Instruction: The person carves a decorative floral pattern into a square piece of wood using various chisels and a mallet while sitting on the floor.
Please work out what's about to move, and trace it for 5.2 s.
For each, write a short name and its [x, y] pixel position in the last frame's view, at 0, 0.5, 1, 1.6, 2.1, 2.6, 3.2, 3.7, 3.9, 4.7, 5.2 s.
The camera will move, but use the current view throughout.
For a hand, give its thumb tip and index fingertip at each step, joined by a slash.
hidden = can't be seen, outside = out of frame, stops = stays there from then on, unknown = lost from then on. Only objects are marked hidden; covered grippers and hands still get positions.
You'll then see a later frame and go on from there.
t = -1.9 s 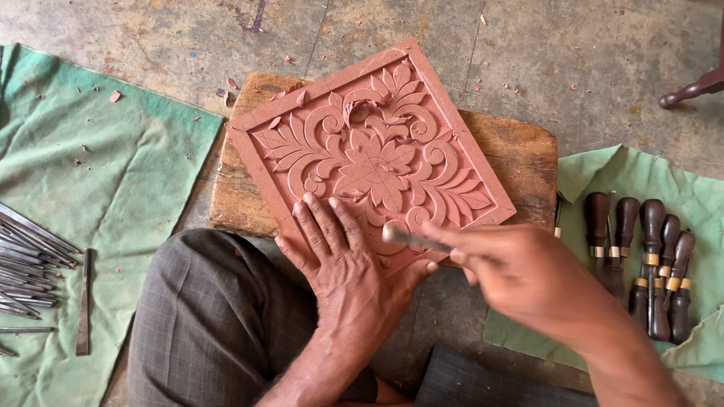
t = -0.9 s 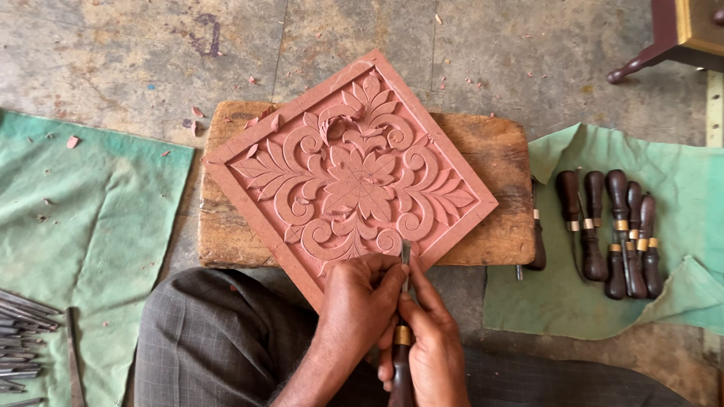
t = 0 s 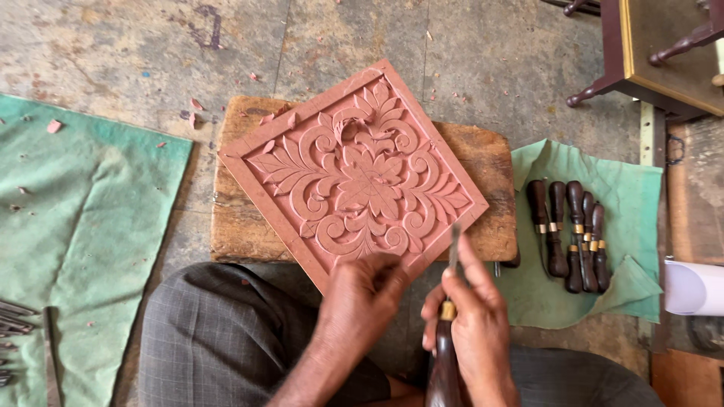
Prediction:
carved pink square wooden panel: [361, 183] [354, 182] [358, 182] [351, 182] [356, 170] [363, 169] [355, 159] stops
low rectangular wooden stool: [366, 184] [366, 184] [366, 184] [372, 186] [379, 168] [359, 173] [354, 156] stops
flat chisel with dark wooden handle: [447, 314] [412, 327] [445, 304] [459, 266] [479, 226] [508, 185] [467, 289] [428, 291] [416, 289] stops
left hand: [407, 271]/[403, 262] [408, 277]/[415, 283] [381, 274]/[381, 264] [234, 143]/[211, 133] [221, 161]/[210, 167] [268, 228]/[200, 219] [309, 208]/[215, 190] [365, 244]/[278, 179] [397, 261]/[291, 194] [393, 251]/[291, 195] [389, 248]/[294, 197]
right hand: [451, 270]/[462, 231] [414, 295]/[412, 257] [452, 281]/[458, 238] [432, 255]/[447, 256] [448, 220]/[462, 219] [476, 175]/[485, 176] [455, 285]/[451, 268] [418, 294]/[417, 261] [409, 294]/[399, 256] [416, 296]/[397, 255] [414, 291]/[394, 252]

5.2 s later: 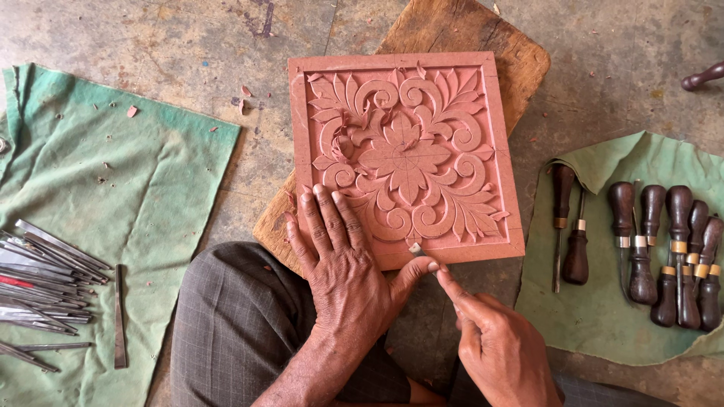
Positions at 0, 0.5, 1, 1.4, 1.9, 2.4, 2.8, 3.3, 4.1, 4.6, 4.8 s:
left hand: [434, 263]/[332, 196] [435, 264]/[331, 195] [436, 267]/[333, 195] [434, 265]/[330, 194] [429, 254]/[330, 195] [434, 263]/[334, 193] [432, 263]/[332, 193] [426, 247]/[329, 192] [429, 252]/[330, 194] [430, 259]/[331, 193] [432, 258]/[332, 192]
right hand: [461, 312]/[441, 263] [458, 314]/[442, 267] [459, 315]/[444, 268] [459, 315]/[444, 268] [457, 297]/[435, 253] [451, 308]/[440, 268] [451, 306]/[440, 263] [455, 292]/[436, 251] [452, 298]/[435, 252] [451, 309]/[435, 252] [450, 311]/[435, 256]

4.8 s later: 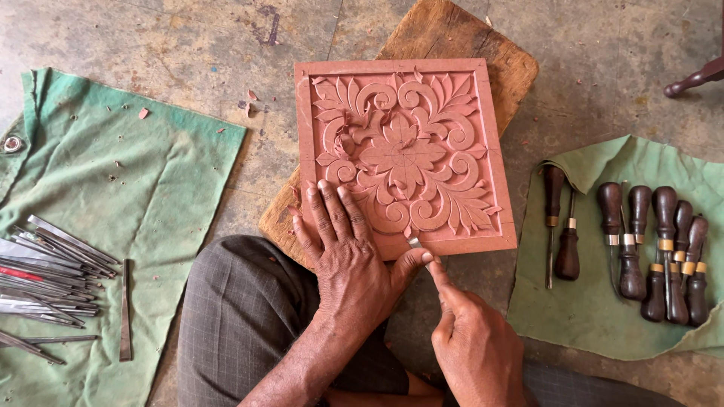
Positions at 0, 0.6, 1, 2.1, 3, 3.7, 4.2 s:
flat chisel with dark wooden handle: [456, 305] [484, 298] [487, 297] [451, 301] [482, 298] [455, 299] [475, 293]
left hand: [431, 254]/[337, 192] [422, 241]/[331, 193] [403, 237]/[331, 190] [426, 247]/[333, 187] [381, 222]/[333, 180] [427, 245]/[335, 183] [428, 234]/[332, 183]
right hand: [449, 306]/[434, 254] [455, 282]/[433, 246] [467, 291]/[457, 243] [443, 303]/[432, 260] [466, 287]/[456, 250] [448, 301]/[437, 255] [458, 290]/[436, 240]

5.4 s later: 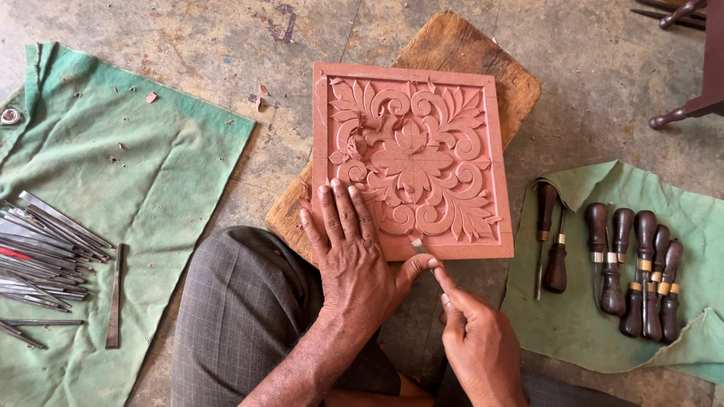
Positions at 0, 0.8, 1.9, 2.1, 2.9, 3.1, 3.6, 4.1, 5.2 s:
flat chisel with dark wooden handle: [458, 313] [457, 304] [499, 277] [526, 250] [382, 193] [387, 198] hidden hidden hidden
left hand: [437, 259]/[347, 189] [431, 250]/[348, 189] [439, 298]/[443, 270] [405, 290]/[422, 264] [415, 223]/[414, 214] [418, 226]/[418, 215] [402, 240]/[407, 228] [398, 244]/[391, 241] [398, 249]/[390, 240]
right hand: [446, 299]/[439, 266] [438, 287]/[432, 254] [489, 291]/[483, 248] [490, 262]/[451, 248] [502, 206]/[523, 150] [500, 195]/[518, 149] [388, 155]/[472, 226] [649, 140]/[562, 240] [446, 166]/[471, 241]

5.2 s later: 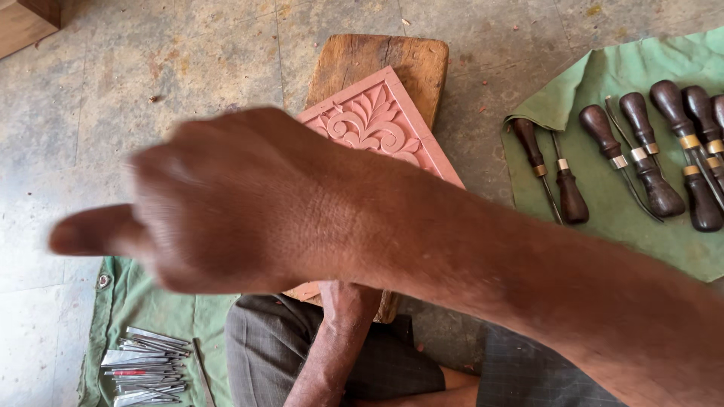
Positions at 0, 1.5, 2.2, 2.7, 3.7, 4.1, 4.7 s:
carved pink square wooden panel: [371, 132] [371, 132] [357, 172] [359, 171] [357, 172] [362, 169] [349, 173]
low rectangular wooden stool: [376, 96] [376, 96] [376, 96] [376, 96] [298, 183] [334, 192] [329, 180]
flat chisel with dark wooden handle: hidden [447, 280] [435, 272] [427, 281] [445, 281] [477, 271] [482, 300]
left hand: [377, 255]/[370, 249] [362, 254]/[274, 225] [372, 252]/[273, 222] [374, 258]/[272, 221] [347, 269]/[249, 227] [368, 275]/[264, 240] [386, 271]/[278, 263]
right hand: [86, 240]/[230, 259] [448, 282]/[418, 248] [430, 277]/[402, 249] [426, 288]/[395, 249] [425, 271]/[396, 239] [458, 262]/[450, 224] [468, 269]/[455, 255]

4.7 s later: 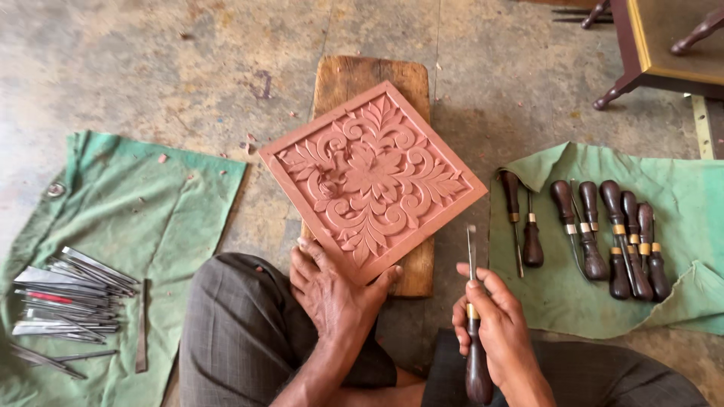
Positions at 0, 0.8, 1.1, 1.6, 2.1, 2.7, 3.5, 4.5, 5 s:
flat chisel with dark wooden handle: [474, 312] [455, 303] [456, 307] [454, 304] [450, 301] [458, 301] [462, 297] [461, 296] [452, 292]
left hand: [396, 267]/[297, 234] [441, 240]/[346, 181] [440, 238]/[350, 179] [438, 236]/[350, 179] [437, 230]/[350, 178] [440, 235]/[350, 178] [439, 233]/[350, 177] [437, 231]/[351, 179] [431, 224]/[351, 179]
right hand: [471, 282]/[457, 269] [445, 280]/[444, 247] [446, 282]/[442, 254] [445, 276]/[437, 250] [440, 267]/[433, 242] [447, 269]/[438, 245] [448, 265]/[435, 243] [447, 260]/[434, 241] [439, 254]/[428, 233]

